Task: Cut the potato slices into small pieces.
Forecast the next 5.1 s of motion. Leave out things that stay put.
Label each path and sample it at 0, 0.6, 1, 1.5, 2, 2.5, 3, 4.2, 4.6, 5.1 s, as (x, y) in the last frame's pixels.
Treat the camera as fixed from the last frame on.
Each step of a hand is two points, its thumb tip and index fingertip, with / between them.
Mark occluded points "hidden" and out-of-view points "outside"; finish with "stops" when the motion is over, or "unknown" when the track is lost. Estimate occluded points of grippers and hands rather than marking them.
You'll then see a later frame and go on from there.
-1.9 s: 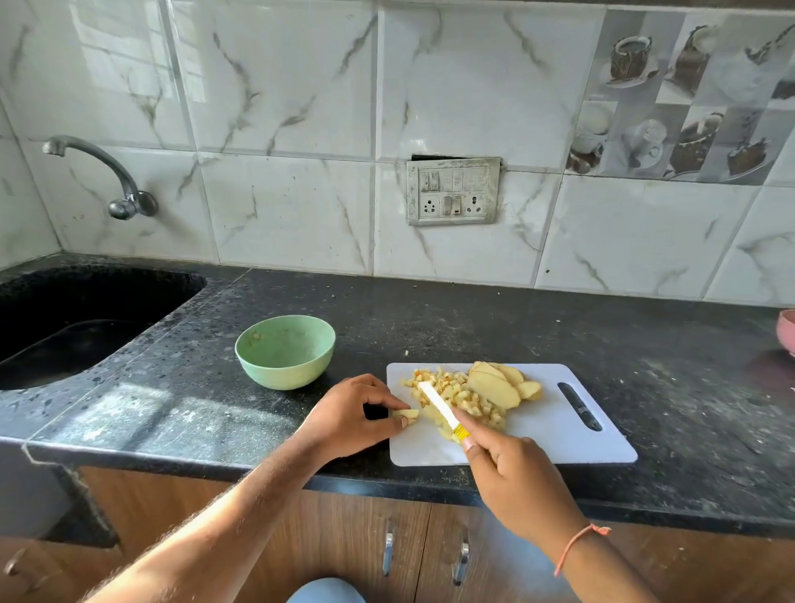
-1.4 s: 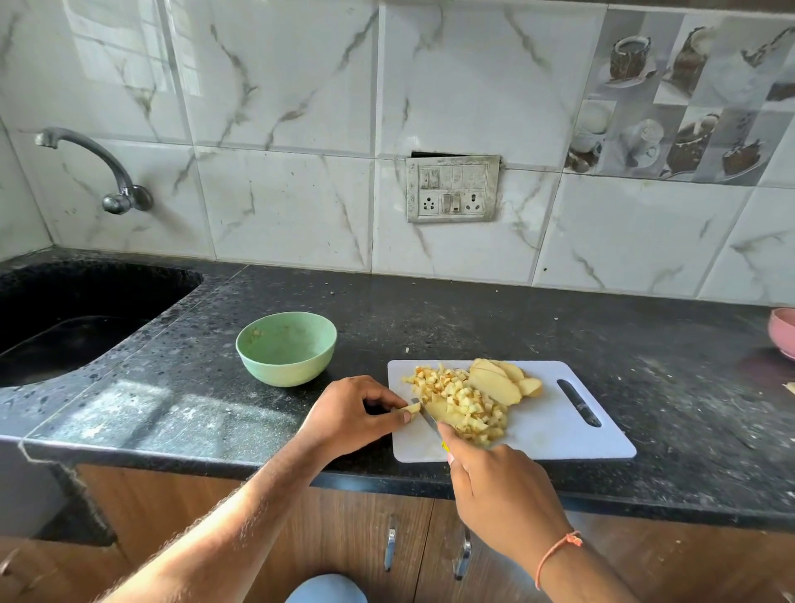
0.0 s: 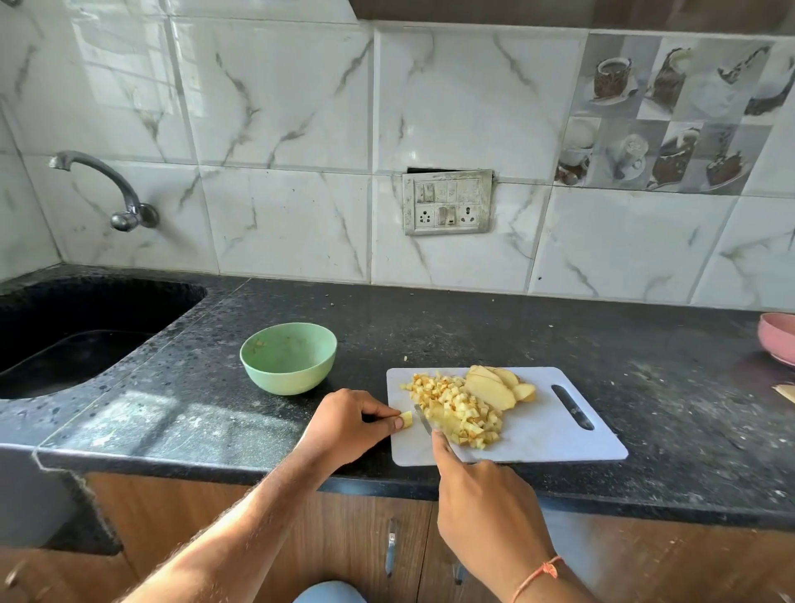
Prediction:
small knife with yellow handle: (434, 436) (412, 439) (430, 453) (437, 444) (413, 433) (410, 458) (489, 401) (565, 379) stops
oval potato slice: (489, 392) (489, 392) (489, 392) (489, 392) (489, 392) (489, 392) (489, 392) (489, 392) (496, 396) (479, 349)
left hand: (406, 420)/(401, 416) (401, 421)/(398, 419) (402, 423)/(397, 420) (399, 422)/(395, 418) (395, 422)/(392, 420) (396, 421)/(393, 420) (397, 422)/(394, 420) (484, 373)/(504, 357) (490, 396)/(511, 381) (475, 354)/(475, 335)
right hand: (451, 466)/(436, 407) (434, 473)/(413, 414) (454, 482)/(431, 423) (461, 475)/(442, 414) (433, 461)/(414, 404) (435, 497)/(413, 430) (503, 417)/(485, 379) (577, 392)/(569, 365) stops

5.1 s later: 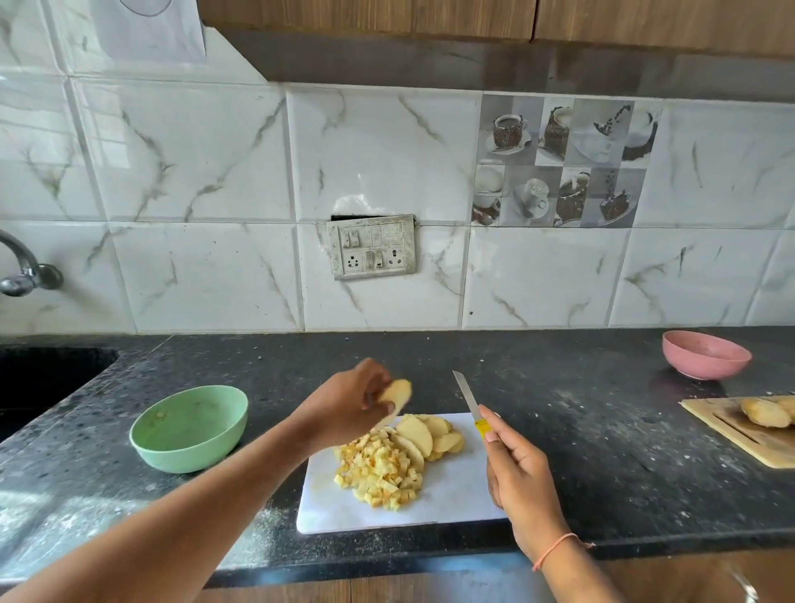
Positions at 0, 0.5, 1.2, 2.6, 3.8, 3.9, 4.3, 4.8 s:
small knife with yellow handle: (481, 421) (470, 427) (341, 496) (337, 526) (324, 511) (331, 528) (341, 530) (320, 493)
oval potato slice: (394, 398) (316, 475) (311, 489) stops
left hand: (391, 404)/(391, 383) (322, 477)/(320, 446) (312, 512)/(312, 452) (321, 512)/(314, 456) (316, 512)/(311, 463) (317, 511)/(311, 463) (315, 510)/(308, 464) (316, 511)/(306, 469)
right hand: (491, 433)/(481, 407) (480, 439)/(469, 412) (355, 517)/(340, 466) (360, 550)/(337, 488) (348, 534)/(327, 479) (354, 557)/(332, 490) (352, 532)/(332, 484) (331, 500)/(319, 470)

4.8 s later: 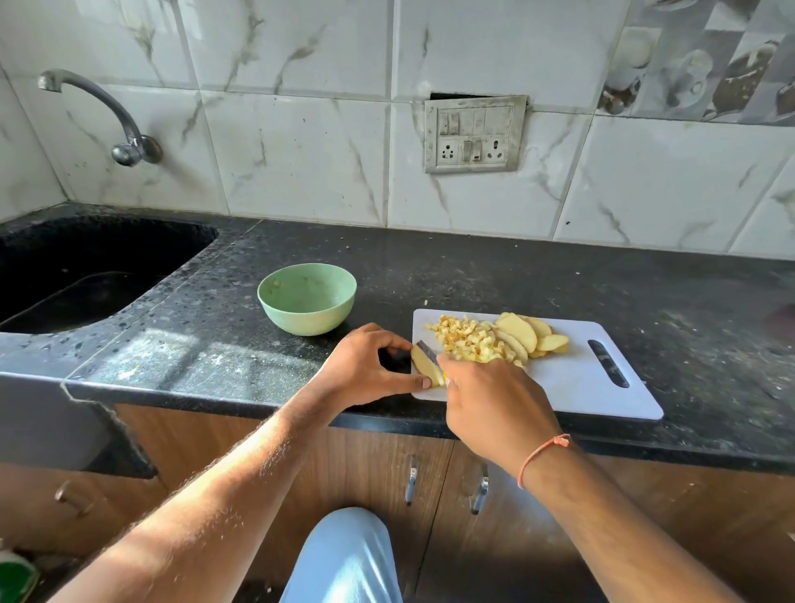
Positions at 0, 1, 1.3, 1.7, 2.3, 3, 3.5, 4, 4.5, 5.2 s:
small knife with yellow handle: (441, 367) (470, 410) (468, 402) (452, 384) (430, 367) (443, 372) (480, 404) (507, 376) (493, 404) (481, 391)
left hand: (427, 383)/(414, 348) (426, 386)/(408, 342) (428, 385)/(408, 353) (427, 384)/(410, 353) (425, 382)/(408, 354) (431, 381)/(410, 326) (431, 382)/(412, 331) (428, 376)/(450, 342) (433, 377)/(433, 360) (433, 376)/(431, 358)
right hand: (454, 373)/(438, 348) (502, 435)/(472, 377) (492, 423)/(471, 368) (468, 401)/(454, 354) (449, 383)/(427, 341) (467, 385)/(437, 343) (513, 414)/(481, 373) (522, 382)/(496, 350) (513, 410)/(492, 362) (498, 404)/(485, 358)

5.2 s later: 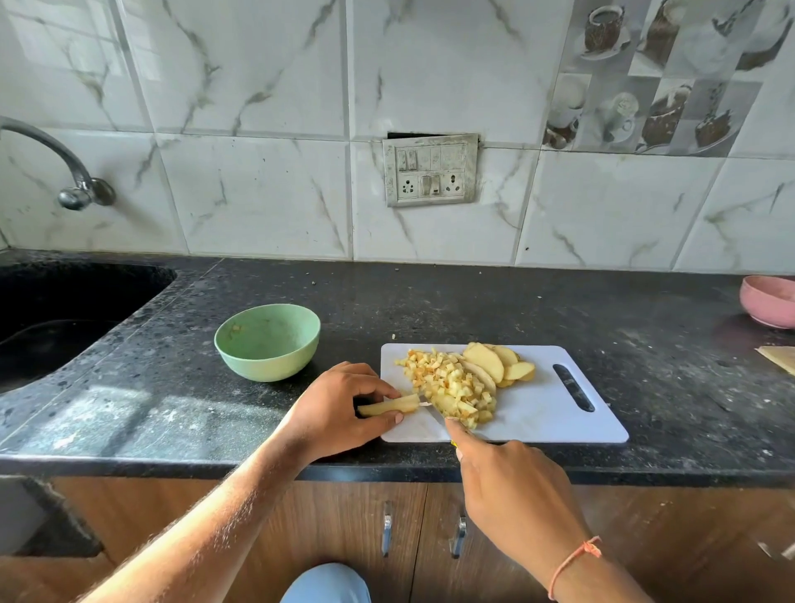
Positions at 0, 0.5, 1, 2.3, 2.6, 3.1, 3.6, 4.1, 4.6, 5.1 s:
small knife with yellow handle: (450, 430) (448, 429) (450, 427) (436, 432) (436, 429) (422, 417) (433, 441) (433, 417) (412, 411) (436, 428)
left hand: (402, 416)/(400, 396) (401, 416)/(411, 400) (401, 417)/(412, 398) (399, 422)/(389, 409) (403, 417)/(396, 405) (401, 412)/(400, 395) (401, 413)/(399, 395) (400, 415)/(391, 393) (395, 414)/(392, 402) (397, 413)/(394, 401)
right hand: (467, 443)/(452, 395) (469, 435)/(444, 395) (466, 432)/(445, 394) (451, 442)/(437, 394) (450, 442)/(436, 391) (433, 441)/(422, 388) (455, 470)/(438, 404) (447, 438)/(437, 384) (427, 436)/(412, 386) (459, 455)/(440, 397)

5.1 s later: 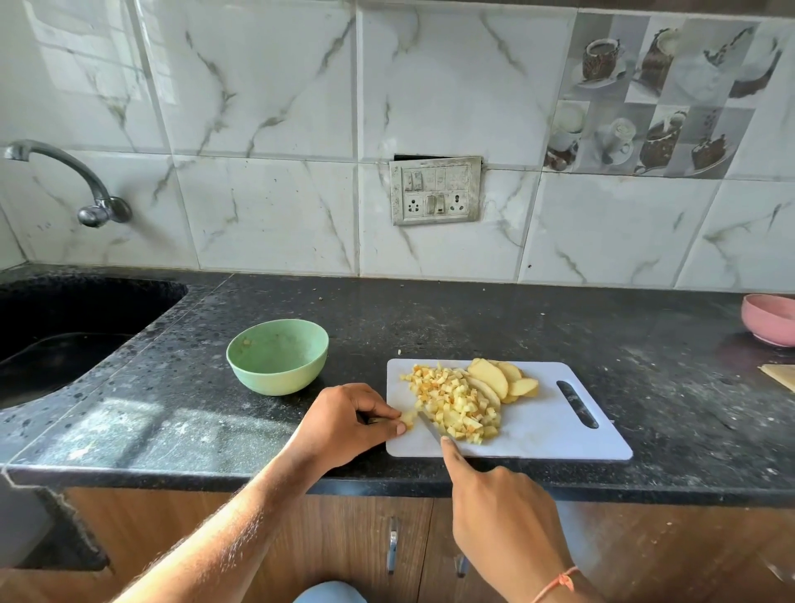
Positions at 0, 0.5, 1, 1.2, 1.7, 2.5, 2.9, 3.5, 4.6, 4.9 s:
small knife with yellow handle: (442, 443) (426, 430) (416, 440) (429, 448) (432, 438) (416, 434) (414, 442) (434, 437) (419, 448) (437, 439)
left hand: (403, 427)/(400, 415) (399, 430)/(392, 416) (400, 427)/(394, 419) (400, 427)/(394, 417) (404, 433)/(397, 405) (398, 428)/(392, 418) (397, 428)/(393, 420) (404, 431)/(397, 399) (396, 426)/(391, 421) (397, 429)/(393, 417)
right hand: (464, 470)/(446, 411) (438, 448)/(427, 397) (439, 471)/(418, 414) (457, 476)/(432, 417) (443, 443)/(427, 398) (434, 457)/(416, 403) (437, 475)/(414, 416) (449, 440)/(433, 394) (446, 477)/(422, 418) (459, 460)/(440, 409)

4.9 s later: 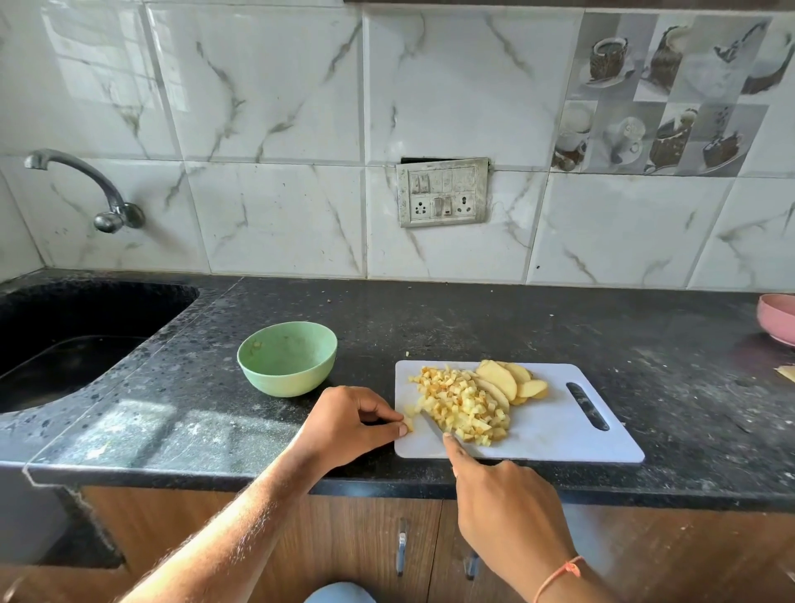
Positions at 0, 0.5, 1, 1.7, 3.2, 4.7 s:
small knife with yellow handle: (445, 440) (429, 433) (413, 428) (443, 439) (461, 425) (535, 374)
left hand: (405, 430)/(401, 419) (407, 433)/(397, 421) (402, 429)/(397, 424) (406, 428)/(401, 419) (401, 427)/(399, 419) (408, 410)/(405, 402)
right hand: (467, 461)/(448, 411) (443, 450)/(432, 398) (437, 456)/(416, 406) (460, 458)/(447, 406) (476, 431)/(452, 389) (548, 387)/(540, 359)

